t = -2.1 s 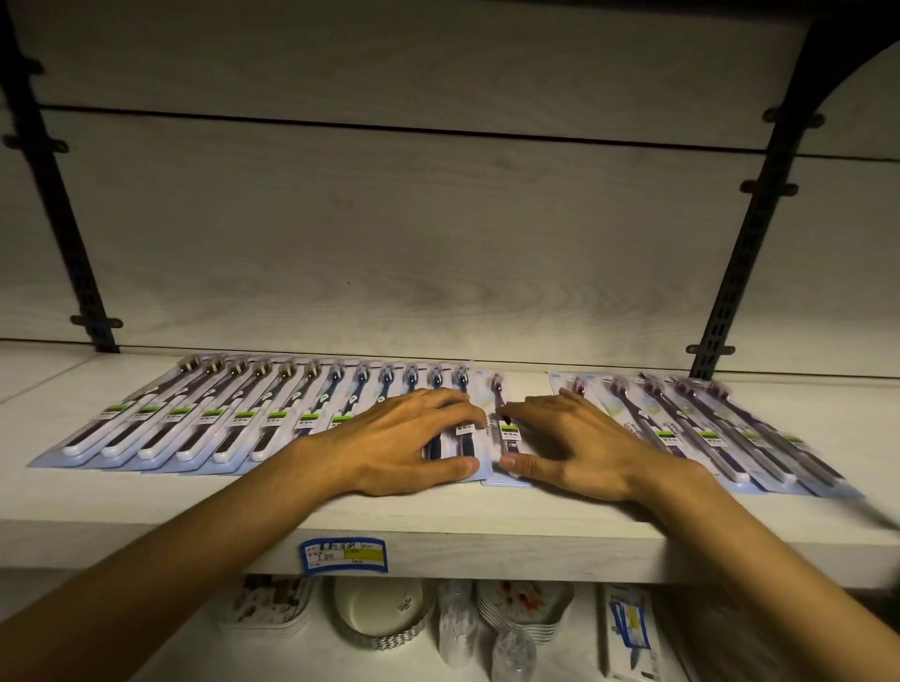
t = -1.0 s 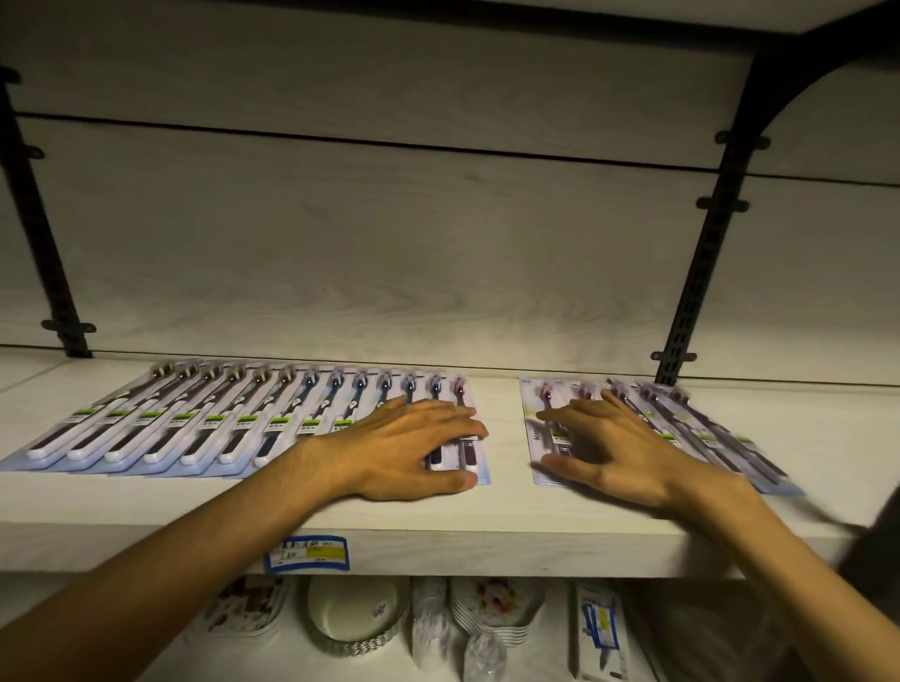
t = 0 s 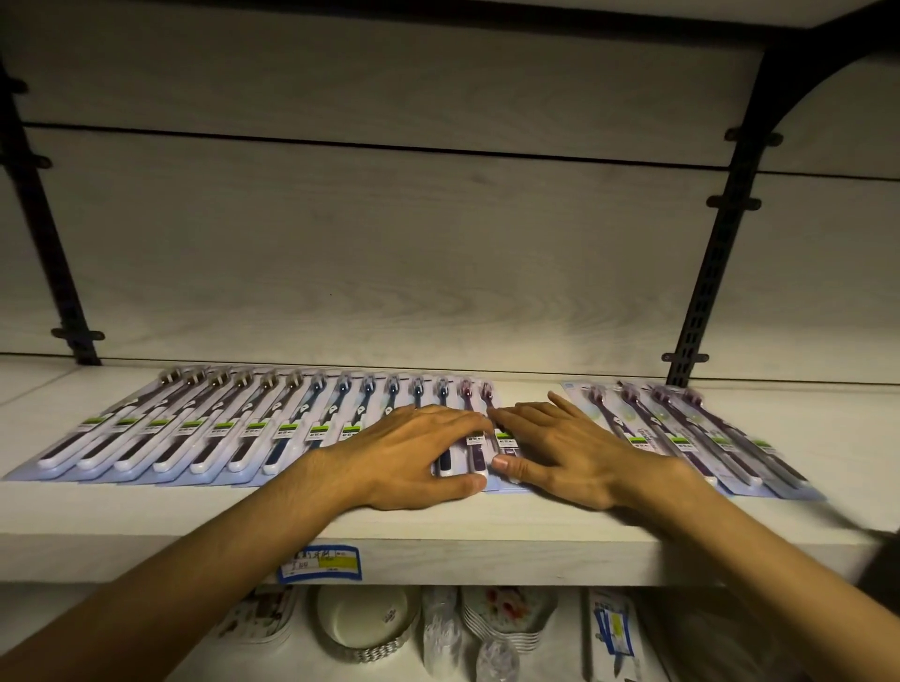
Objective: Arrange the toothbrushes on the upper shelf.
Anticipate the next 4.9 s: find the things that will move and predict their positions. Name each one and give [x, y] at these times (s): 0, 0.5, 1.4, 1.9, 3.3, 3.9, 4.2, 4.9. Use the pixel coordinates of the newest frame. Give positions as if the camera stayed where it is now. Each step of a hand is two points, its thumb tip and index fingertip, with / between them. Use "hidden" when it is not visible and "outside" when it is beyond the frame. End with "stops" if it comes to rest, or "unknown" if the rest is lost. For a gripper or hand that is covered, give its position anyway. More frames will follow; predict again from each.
pink toothbrush in blister pack: [629, 433] [606, 433] [566, 434] [544, 434] [531, 433] stops
pink toothbrush in blister pack: [672, 436] [672, 436] [672, 436] [672, 436] [602, 435] [561, 433] stops
left hand: [486, 478]/[496, 417] [486, 475]/[500, 413] [503, 479]/[519, 430] [504, 474]/[518, 426] [538, 480]/[554, 438] [537, 477]/[553, 431] [537, 480]/[554, 429] [561, 470]/[570, 426]
right hand: [497, 457]/[488, 407] [570, 399]/[555, 397] [564, 439]/[550, 404] [550, 481]/[529, 413] [587, 412]/[585, 398] [572, 462]/[544, 425] [576, 450]/[556, 417] [667, 427]/[637, 411]

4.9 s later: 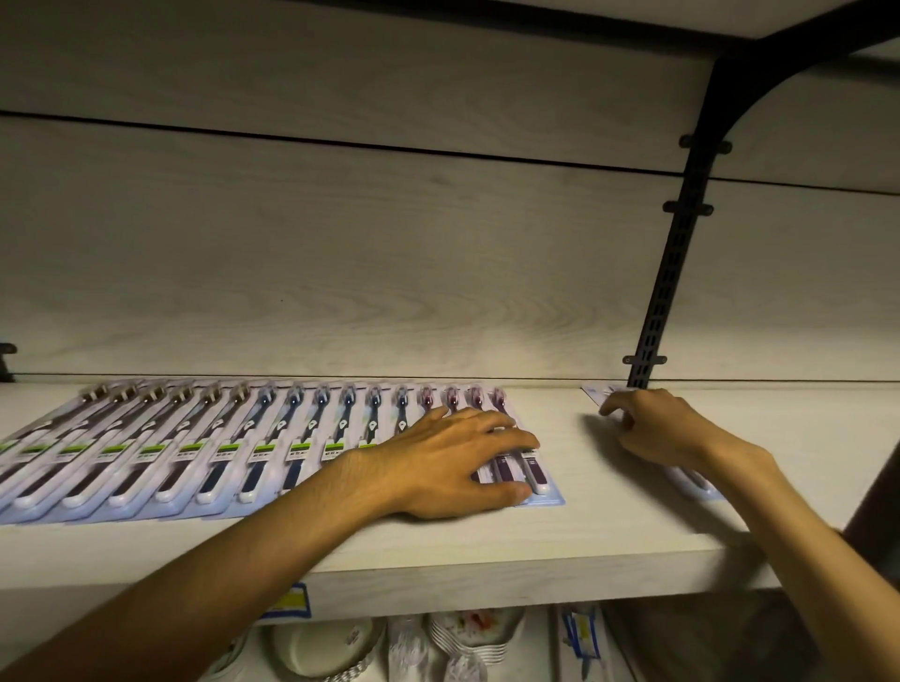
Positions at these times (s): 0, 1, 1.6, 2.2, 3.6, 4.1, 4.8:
pink toothbrush in blister pack: [658, 443] [588, 445] [578, 452] [550, 445] stops
pink toothbrush in blister pack: [704, 443] [704, 443] [704, 443] [704, 443] [594, 443] [594, 445] [579, 446]
left hand: [525, 483]/[534, 435] [522, 485]/[548, 442] [525, 489]/[543, 454] [526, 492]/[546, 448] [561, 489]/[576, 446] [558, 494]/[573, 454] [544, 481]/[550, 423]
right hand: [629, 431]/[599, 416] [595, 434]/[573, 417] [584, 446]/[560, 438] [540, 437]/[531, 428] [579, 439]/[576, 432] [594, 444]/[581, 435] [574, 448]/[564, 437]

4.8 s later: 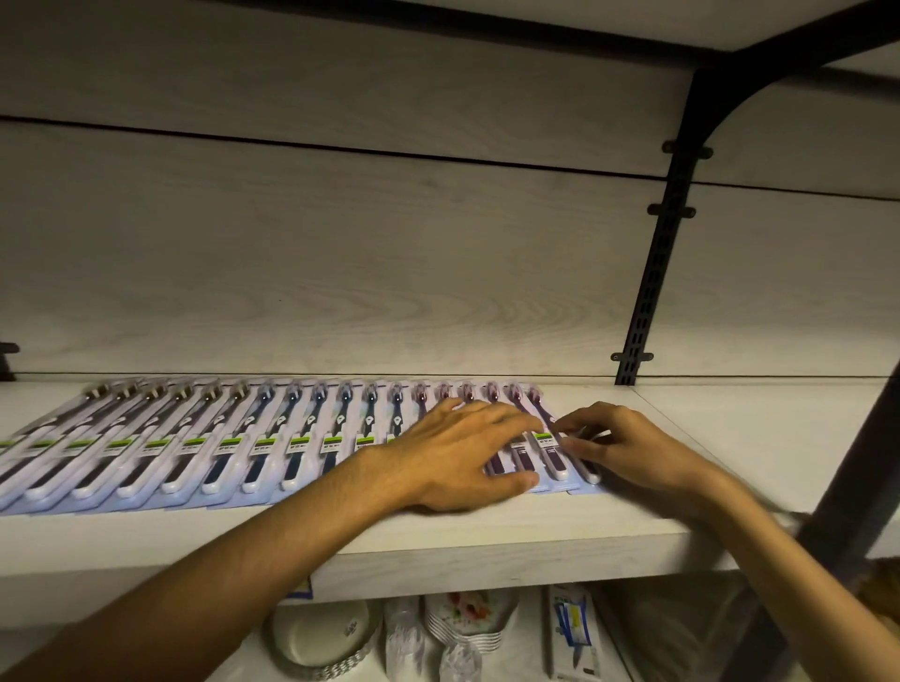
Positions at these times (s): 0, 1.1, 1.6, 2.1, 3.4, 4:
left hand: [533, 471]/[539, 416] [146, 507]/[171, 418] [87, 507]/[114, 412] [153, 507]/[181, 405] [140, 505]/[168, 402] [133, 505]/[157, 419]
right hand: [563, 440]/[553, 430] [467, 496]/[502, 423] [468, 498]/[505, 413] [417, 502]/[454, 398] [450, 503]/[474, 413] [453, 492]/[484, 419]

